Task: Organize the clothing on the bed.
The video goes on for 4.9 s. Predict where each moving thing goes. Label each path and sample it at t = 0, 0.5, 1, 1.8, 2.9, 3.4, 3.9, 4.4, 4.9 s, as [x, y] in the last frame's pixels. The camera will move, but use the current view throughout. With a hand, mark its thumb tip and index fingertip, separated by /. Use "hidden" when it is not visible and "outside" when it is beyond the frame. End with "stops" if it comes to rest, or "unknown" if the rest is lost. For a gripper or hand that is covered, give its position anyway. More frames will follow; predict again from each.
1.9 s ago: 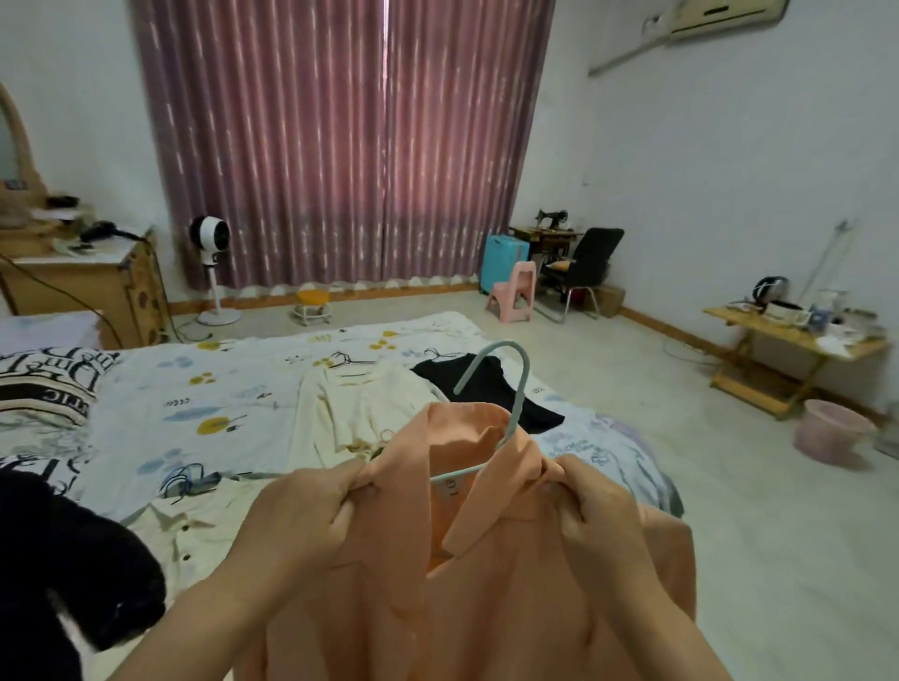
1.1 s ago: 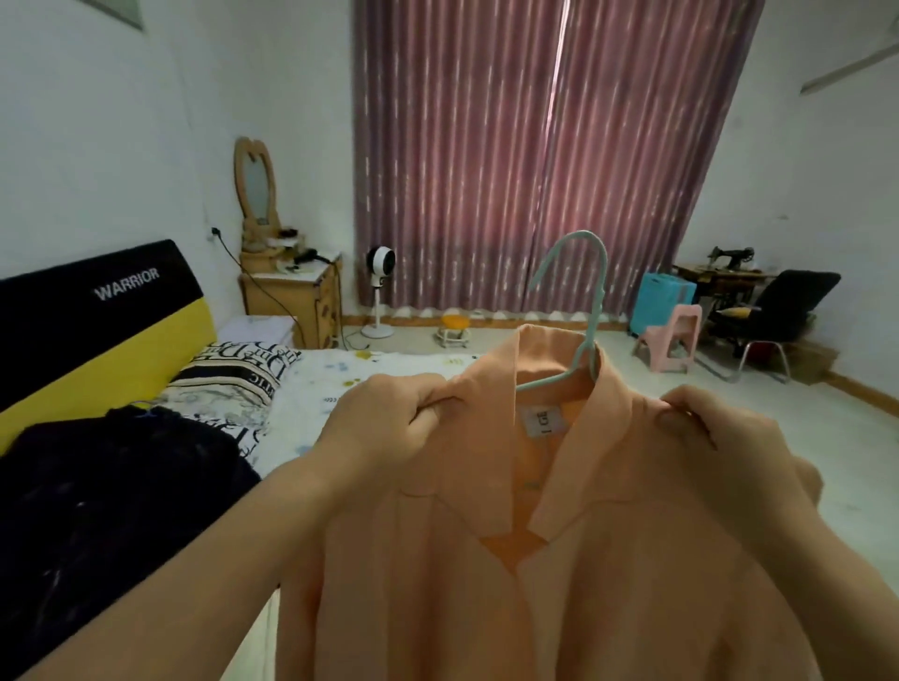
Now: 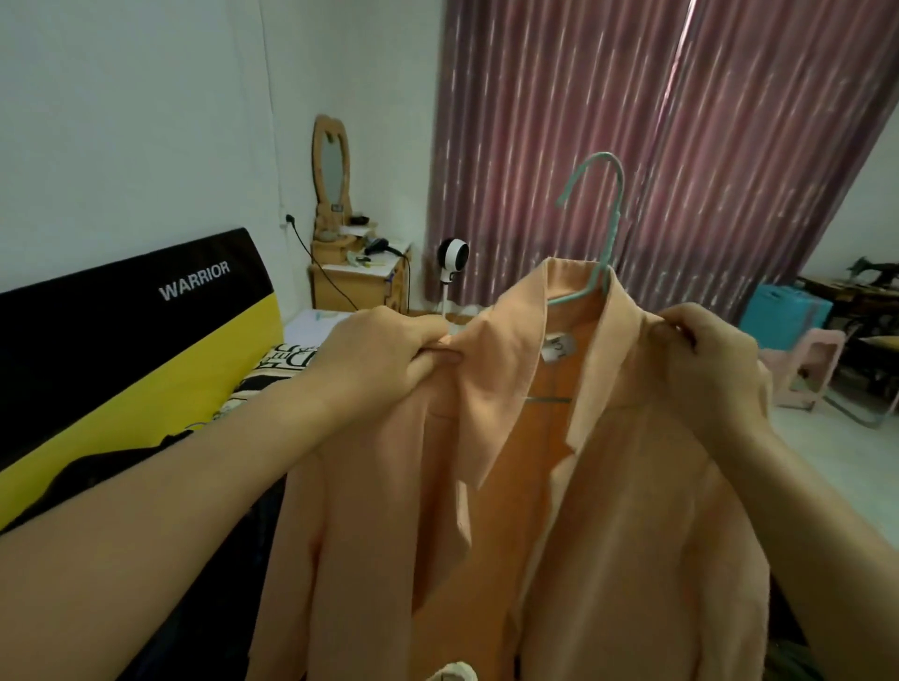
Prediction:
peach blazer on a hanger: [527, 527] [490, 406] [464, 344] [377, 444] [370, 450] stops
cream polo shirt on a hanger: [410, 617] [410, 617] [410, 617] [410, 617] [410, 617] [410, 617] [433, 668] [435, 631] [433, 616]
left hand: [458, 351]/[420, 363] [452, 285]/[438, 292] [449, 247]/[441, 254] [274, 403]/[266, 410] [342, 450]/[343, 454] [380, 539]/[385, 536] [382, 578]/[365, 558] [387, 551]/[393, 549] [380, 532]/[386, 538]
right hand: [667, 325]/[654, 325] [517, 358]/[534, 329] [430, 381]/[460, 355] [338, 462]/[346, 452] [352, 474]/[355, 472] [445, 552]/[442, 544] [452, 581]/[459, 564] [460, 550]/[470, 546] [469, 526]/[478, 501]

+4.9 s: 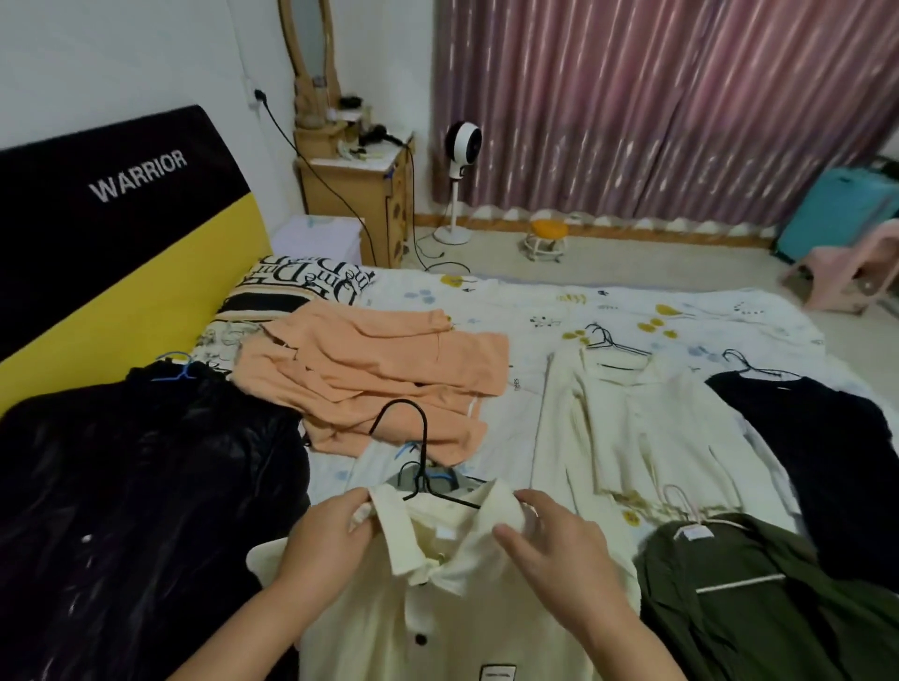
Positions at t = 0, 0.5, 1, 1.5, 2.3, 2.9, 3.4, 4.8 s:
cream polo shirt on a hanger: [449, 618] outside outside hidden hidden outside outside outside
left hand: [374, 510]/[380, 525] outside unknown
right hand: [498, 508]/[510, 467] outside unknown

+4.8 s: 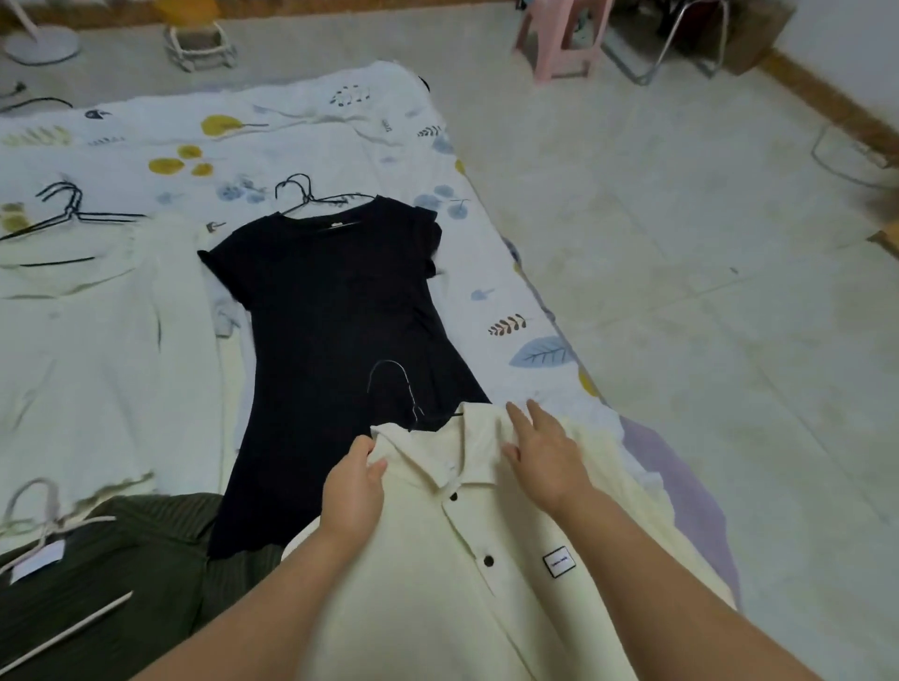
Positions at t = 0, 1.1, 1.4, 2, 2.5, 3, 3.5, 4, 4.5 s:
cream polo shirt on a hanger: [485, 590] [493, 679] [493, 679] [493, 679] [493, 679] [493, 679] hidden hidden hidden
left hand: [376, 459]/[377, 463] [416, 535]/[421, 503] outside/[344, 675] unknown
right hand: [504, 437]/[510, 396] [505, 538]/[499, 520] outside/[526, 669] unknown

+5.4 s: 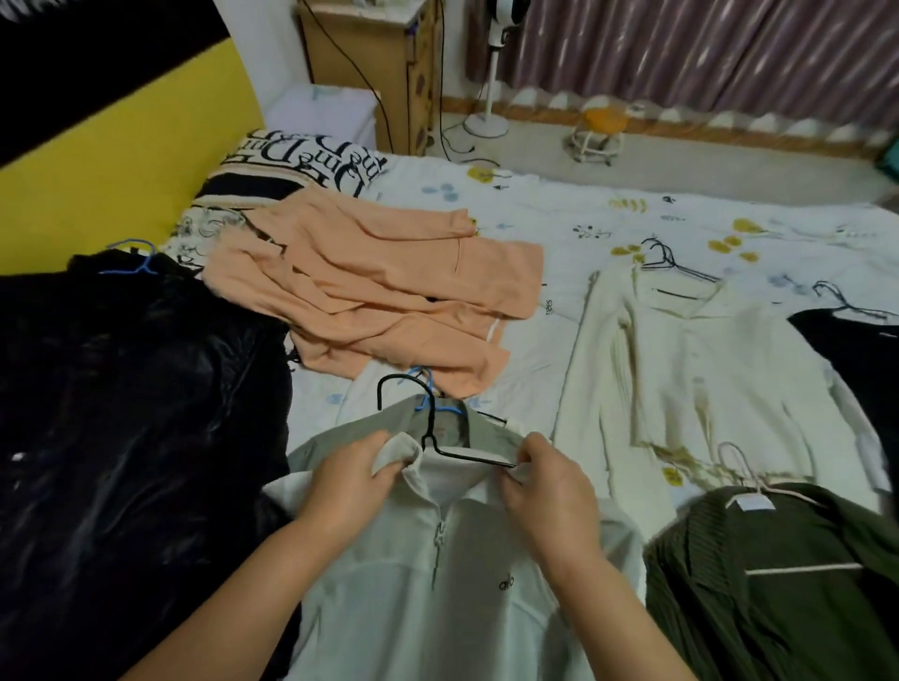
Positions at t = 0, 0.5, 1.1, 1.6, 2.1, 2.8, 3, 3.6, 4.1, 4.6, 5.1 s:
pale green zip jacket on a hanger: [449, 597] hidden hidden hidden hidden outside [370, 65] [344, 254] [334, 270] stops
gray-green shirt on a blue hanger: [379, 428] [379, 428] [379, 428] [379, 428] [379, 428] [379, 428] [379, 428] [379, 428] [379, 428] [426, 460] [436, 467]
left hand: [403, 451]/[394, 446] outside unknown
right hand: [501, 462]/[521, 459] outside/[882, 596] unknown

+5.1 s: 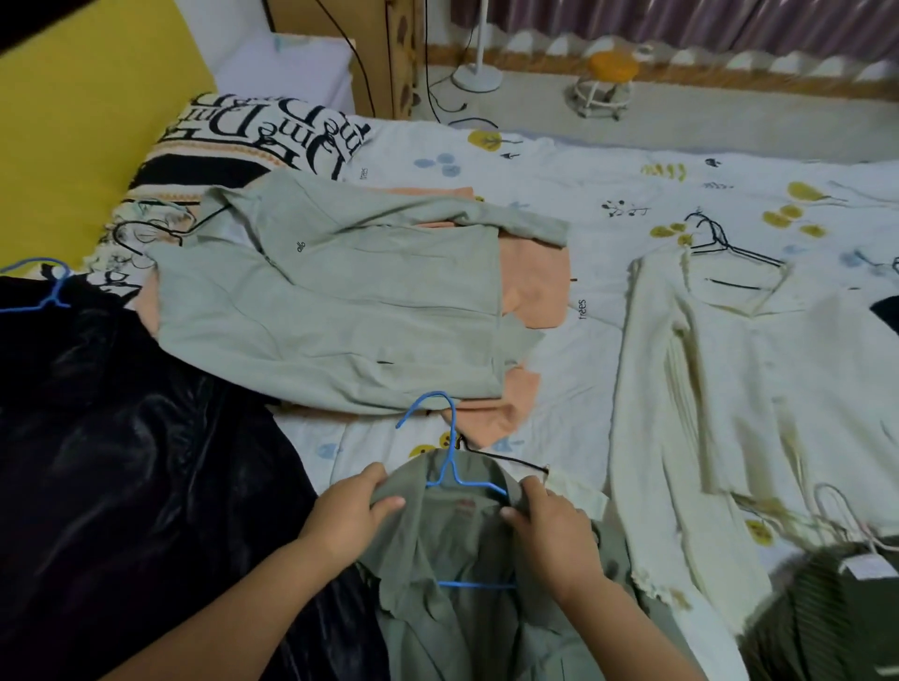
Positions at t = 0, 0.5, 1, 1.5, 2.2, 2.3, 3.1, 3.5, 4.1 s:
gray-green shirt on a blue hanger: [478, 597] outside hidden hidden hidden hidden hidden hidden hidden
left hand: [403, 490]/[386, 496] [382, 549]/[362, 577] unknown
right hand: [502, 496]/[522, 498] [563, 567]/[602, 585] unknown

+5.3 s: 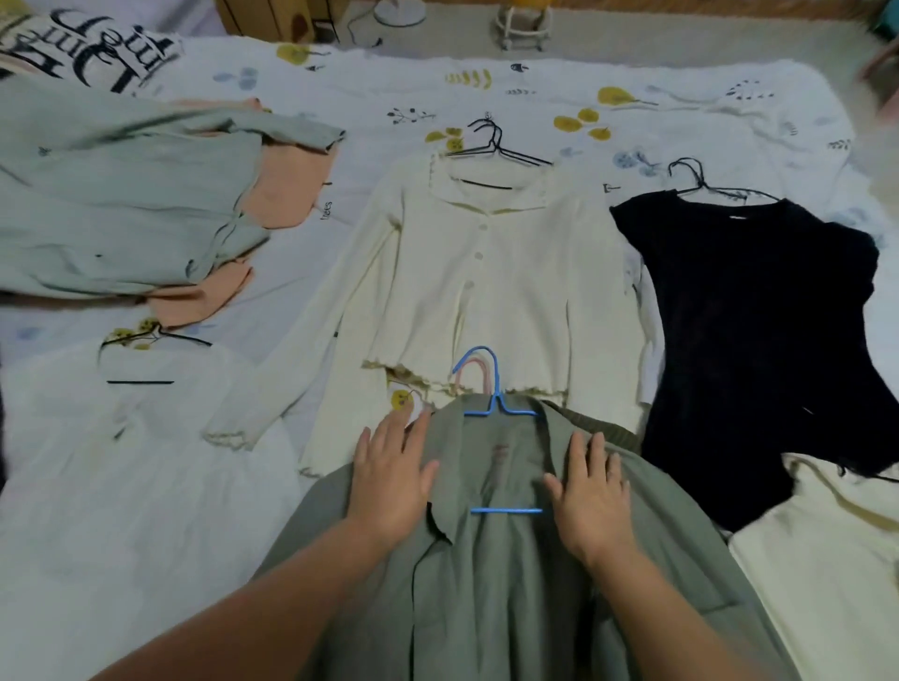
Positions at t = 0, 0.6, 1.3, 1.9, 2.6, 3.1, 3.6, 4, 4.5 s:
gray-green shirt on a blue hanger: [513, 583] [495, 522] [495, 522] [495, 522] [495, 522] [495, 522] [495, 522] [495, 522] hidden
white padded jacket on a hanger: [126, 513] [126, 513] [126, 513] [126, 513] outside hidden hidden hidden hidden
left hand: [431, 474]/[421, 430] [389, 462]/[396, 457] [57, 455]/[89, 433] [102, 453]/[106, 411] outside unknown
right hand: [548, 467]/[581, 429] [496, 480]/[495, 468] [202, 453]/[210, 427] [212, 369]/[230, 350] outside unknown

